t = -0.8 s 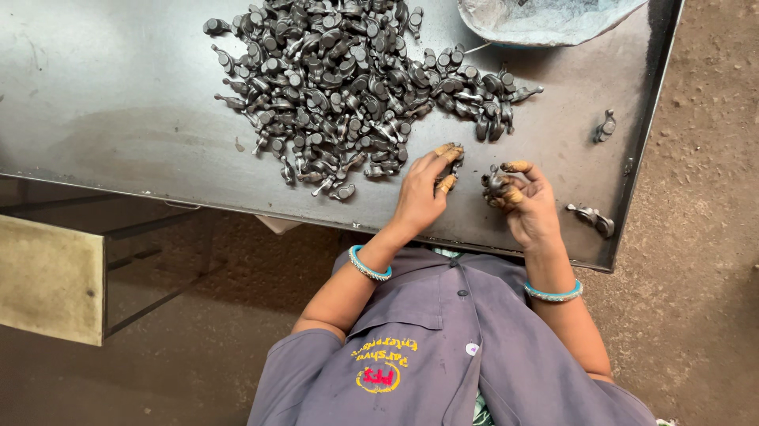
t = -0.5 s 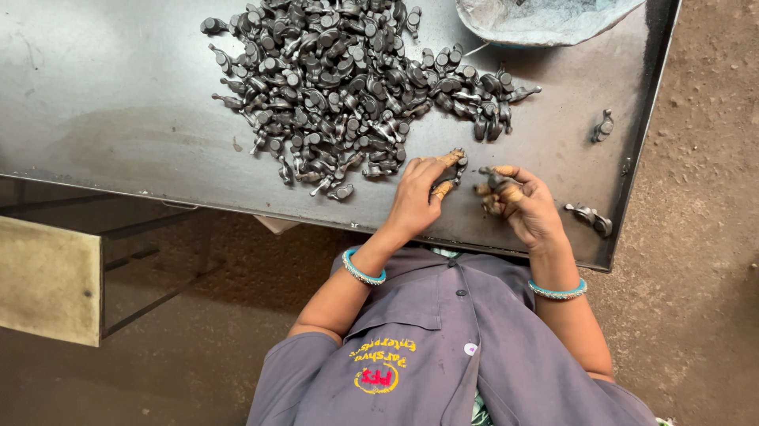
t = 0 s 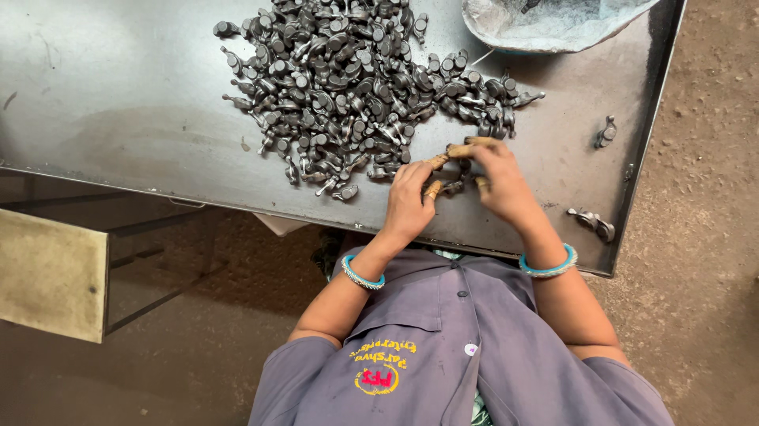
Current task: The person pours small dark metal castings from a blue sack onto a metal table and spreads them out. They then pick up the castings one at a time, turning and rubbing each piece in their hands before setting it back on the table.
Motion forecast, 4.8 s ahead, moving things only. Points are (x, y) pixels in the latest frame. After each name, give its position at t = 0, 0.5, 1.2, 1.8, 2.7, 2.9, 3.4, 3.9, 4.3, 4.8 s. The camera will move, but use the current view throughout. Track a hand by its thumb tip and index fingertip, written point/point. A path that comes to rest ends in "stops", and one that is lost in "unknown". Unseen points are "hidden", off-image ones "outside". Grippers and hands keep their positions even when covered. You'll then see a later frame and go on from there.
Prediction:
small dark metal casting: (465, 166) (494, 174) (541, 77) hidden hidden hidden hidden hidden hidden hidden
small dark metal casting: (452, 187) (452, 187) (450, 185) (456, 187) (500, 201) (521, 123) hidden hidden hidden hidden
small dark metal casting: hidden hidden hidden (474, 174) (467, 183) (467, 183) (468, 183) (476, 191) (497, 188) hidden
left hand: (429, 190)/(432, 165) (439, 189)/(438, 168) (444, 206)/(441, 181) (450, 192)/(443, 180) (457, 189)/(452, 187) (448, 185)/(444, 183) (448, 184)/(450, 169) (462, 187)/(462, 175) (457, 187)/(456, 177) (459, 188)/(458, 150)
right hand: (477, 179)/(463, 146) (503, 182)/(511, 163) (524, 138)/(527, 114) (481, 188)/(477, 153) (485, 206)/(496, 197) (505, 169)/(526, 151) (468, 192)/(485, 180) (496, 191)/(486, 181) (498, 177)/(504, 167) (486, 175)/(497, 156)

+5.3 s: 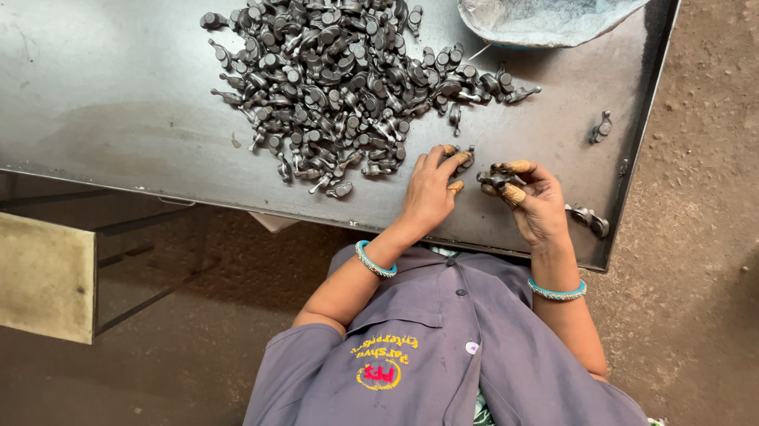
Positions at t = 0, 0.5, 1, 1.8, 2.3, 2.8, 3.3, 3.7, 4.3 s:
small dark metal casting: (497, 179) (520, 138) hidden hidden hidden hidden hidden hidden hidden
small dark metal casting: (466, 159) (466, 173) (485, 169) (503, 134) hidden hidden hidden hidden hidden
small dark metal casting: (457, 169) (446, 172) (448, 169) (463, 180) (482, 174) (493, 180) hidden hidden hidden
handful of dark metal castings: (474, 85) (474, 85) (474, 85) (474, 85) (474, 85) (474, 85) (483, 85) (481, 121) (465, 150)
small dark metal casting: hidden hidden hidden hidden hidden hidden hidden (509, 127) (516, 176)
left hand: (454, 185)/(464, 156) (449, 190)/(452, 153) (440, 186)/(441, 154) (452, 194)/(455, 161) (437, 182)/(436, 154) (446, 181)/(443, 152) (468, 112)/(457, 36) (463, 93)/(469, 65) (448, 183)/(449, 133)
right hand: (508, 189)/(513, 171) (512, 140)/(522, 134) (476, 175)/(486, 162) (497, 162)/(505, 144) (470, 180)/(488, 169) (502, 176)/(496, 166) (497, 105)/(506, 68) (492, 139)/(502, 118) (519, 180)/(521, 161)

